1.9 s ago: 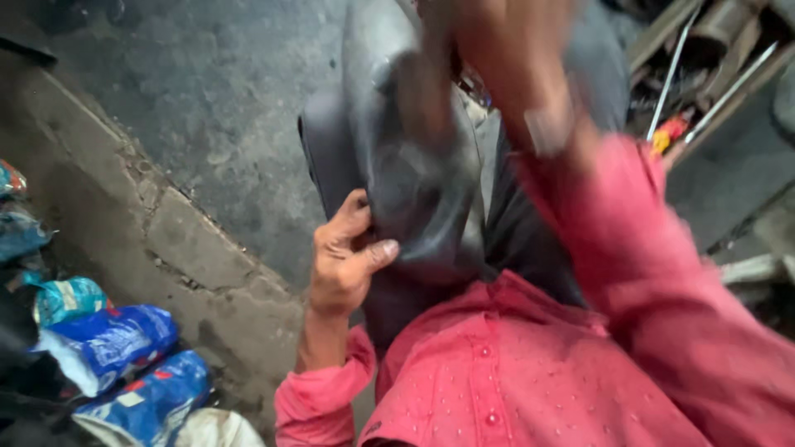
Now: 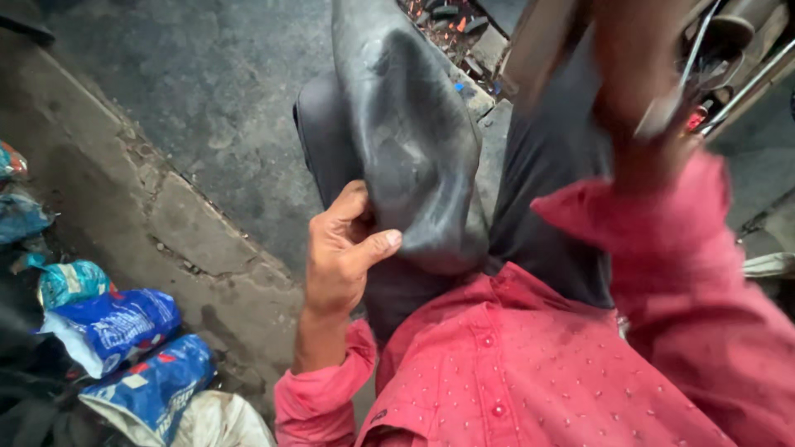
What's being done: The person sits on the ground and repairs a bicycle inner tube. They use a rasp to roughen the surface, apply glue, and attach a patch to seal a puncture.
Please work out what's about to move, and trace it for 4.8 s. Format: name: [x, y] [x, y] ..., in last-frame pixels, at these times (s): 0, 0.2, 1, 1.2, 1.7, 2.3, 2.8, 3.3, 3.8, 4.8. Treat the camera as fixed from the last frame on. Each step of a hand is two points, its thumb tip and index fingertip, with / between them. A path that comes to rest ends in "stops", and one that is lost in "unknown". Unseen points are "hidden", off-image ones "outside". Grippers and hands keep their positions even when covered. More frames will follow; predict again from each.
black rubber inner tube: [410, 137] [415, 186] [416, 149] [407, 83] [418, 144] [416, 182] [381, 128] [410, 190] [394, 118] [387, 119]
flat wooden rasp block: hidden hidden hidden [409, 235] [437, 49] [406, 89] [444, 214] [423, 121] [448, 220] [442, 216]
left hand: [398, 240]/[400, 206] [399, 248]/[408, 213] [387, 249]/[396, 195] [383, 246]/[386, 188] [385, 255]/[405, 193] [391, 250]/[400, 192] [393, 257]/[400, 207] [401, 263]/[414, 210] [407, 254]/[412, 217] [395, 252]/[396, 204]

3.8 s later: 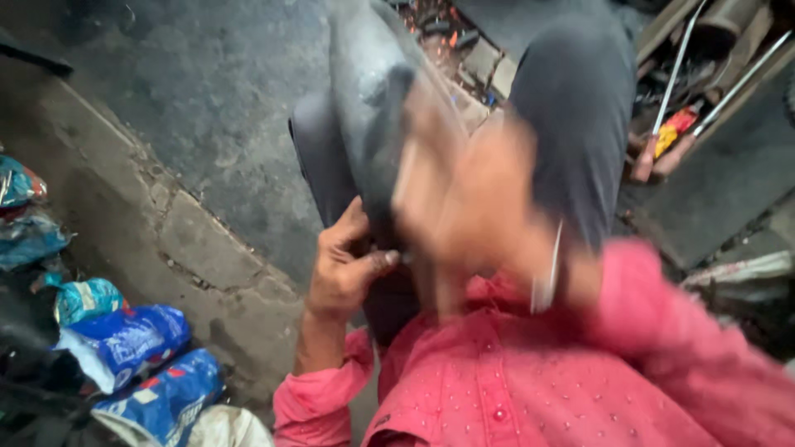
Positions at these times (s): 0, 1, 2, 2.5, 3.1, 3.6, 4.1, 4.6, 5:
black rubber inner tube: [379, 130] [374, 132] [411, 149] [402, 152] [416, 137] [404, 136] [407, 129] [382, 114] [382, 114]
flat wooden rasp block: [435, 223] [427, 220] [425, 11] [784, 73] [773, 31] [729, 25] stops
red and yellow glue tube: [674, 130] [674, 130] [674, 130] [674, 130] [674, 130] [698, 125] [723, 120] [446, 150] [435, 178]
left hand: [399, 259]/[402, 223] [389, 258]/[388, 212] [387, 257]/[383, 181] [367, 225]/[339, 138] [379, 215]/[338, 133] [377, 209]/[315, 140] [390, 208]/[357, 167] [390, 198]/[384, 170] [400, 194]/[398, 178]
right hand: [413, 123]/[421, 50] [402, 104]/[405, 49] outside outside/[780, 79] [722, 43]/[774, 35] [625, 135]/[677, 116] [719, 127]/[756, 113] [449, 195]/[437, 175] [430, 213]/[417, 195]

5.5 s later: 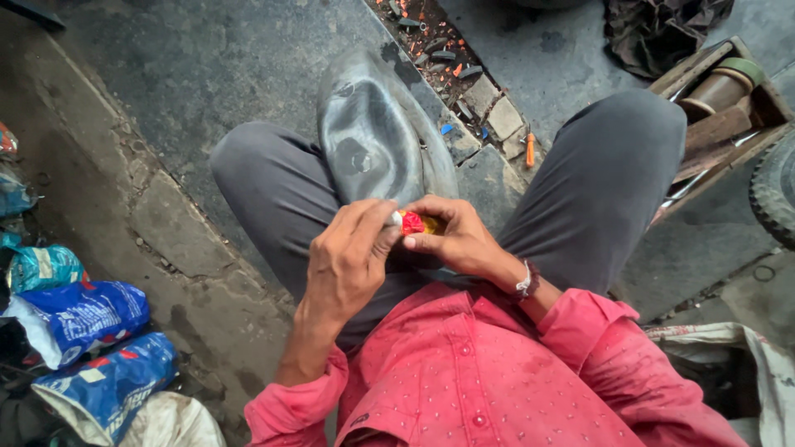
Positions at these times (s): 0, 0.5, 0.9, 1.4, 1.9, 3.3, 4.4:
black rubber inner tube: [379, 143] [379, 143] [373, 164] [373, 163] [373, 164] [380, 144] [406, 163]
red and yellow glue tube: [417, 223] [432, 195] [370, 141] [344, 149] [353, 150] [411, 198] hidden
left hand: [393, 228]/[385, 210] [376, 213]/[368, 210] [388, 218]/[375, 219] [397, 218]/[384, 213] [397, 215]/[386, 215] [381, 216]/[365, 197] [387, 217]/[372, 134]
right hand: [407, 241]/[403, 220] [428, 213]/[427, 189] [418, 143]/[405, 123] [402, 132]/[385, 127] [412, 137]/[392, 132] [430, 205]/[427, 191] [466, 182]/[519, 116]

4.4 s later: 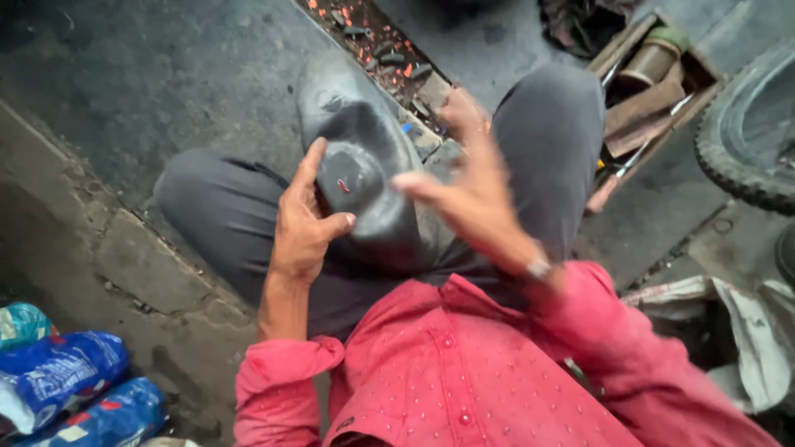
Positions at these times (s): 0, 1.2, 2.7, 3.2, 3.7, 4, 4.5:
black rubber inner tube: [363, 168] [357, 164] [351, 165] [355, 174] [374, 170] [353, 141] [353, 141]
left hand: [352, 223]/[326, 143] [362, 252]/[336, 169] [362, 254]/[336, 172] [355, 256]/[326, 170] [353, 235]/[314, 160] [375, 234]/[362, 186] [422, 249]/[435, 213]
right hand: [423, 179]/[464, 108] [356, 212]/[414, 111] [353, 219]/[401, 109] [389, 208]/[392, 113] [687, 139]/[717, 122] [633, 133]/[660, 121] [621, 51]/[711, 36]

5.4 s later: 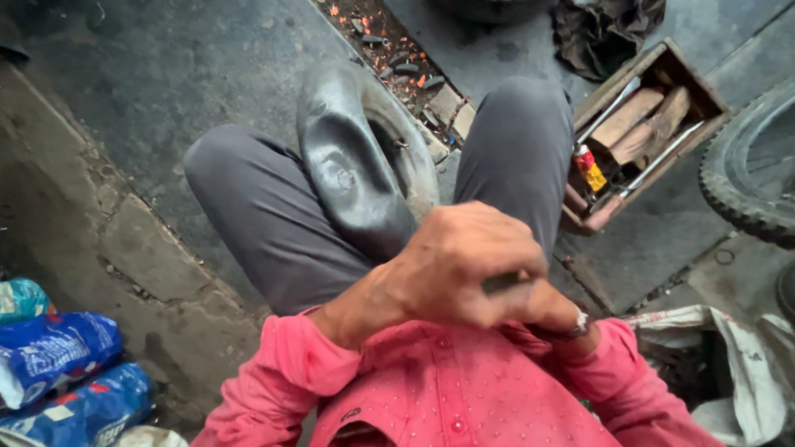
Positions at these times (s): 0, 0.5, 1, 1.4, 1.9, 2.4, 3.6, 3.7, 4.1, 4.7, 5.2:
brown cylindrical container: [590, 128] [505, 181] [481, 190] [485, 190] [483, 187] [485, 192] hidden hidden [449, 218] [492, 233] [640, 162]
round green lid: [503, 283] [479, 181] [424, 207] [442, 202] [447, 203] [455, 183] hidden hidden [441, 213] [500, 227] [655, 142]
round blue patch: hidden hidden [474, 205] hidden hidden hidden [475, 212] [475, 224] [430, 190] [443, 195] [452, 198]
left hand: [536, 283]/[530, 268] [467, 247]/[458, 184] [450, 203]/[438, 187] [466, 204]/[458, 191] [471, 204]/[467, 172] [480, 203]/[483, 189] [474, 202]/[469, 196] [472, 217]/[467, 208] [418, 178]/[421, 179] [489, 196]/[490, 196] [450, 189]/[451, 184]
right hand: [524, 278]/[502, 256] [457, 189]/[493, 143] [449, 195]/[483, 151] [453, 186]/[498, 149] [453, 190]/[489, 146] [446, 194]/[478, 156] [429, 213]/[449, 185] [423, 221]/[442, 193] [414, 251]/[420, 207] [444, 254]/[451, 213] [594, 154]/[650, 144]

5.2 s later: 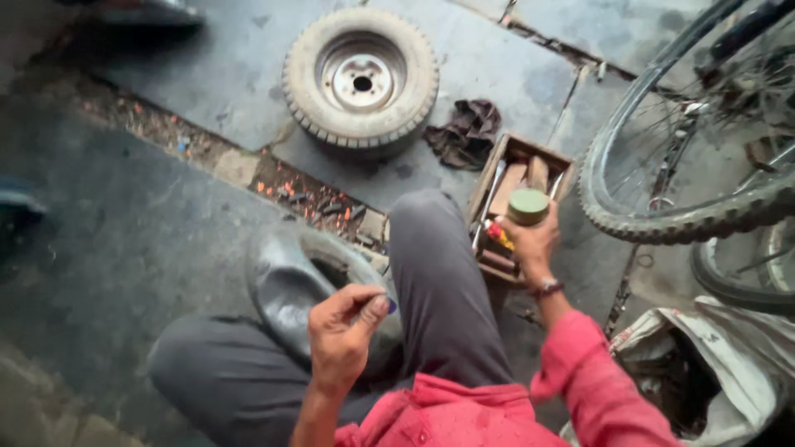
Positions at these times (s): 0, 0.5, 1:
brown cylindrical container: [528, 219] [507, 239] [507, 239]
round green lid: [528, 202] [509, 223] [509, 223]
round blue patch: [390, 304] [373, 291] [372, 317]
left hand: [385, 297]/[385, 293] [365, 298]/[360, 281] [356, 316]/[346, 295]
right hand: [496, 223]/[531, 202] [452, 259]/[457, 234] [379, 330]/[369, 308]

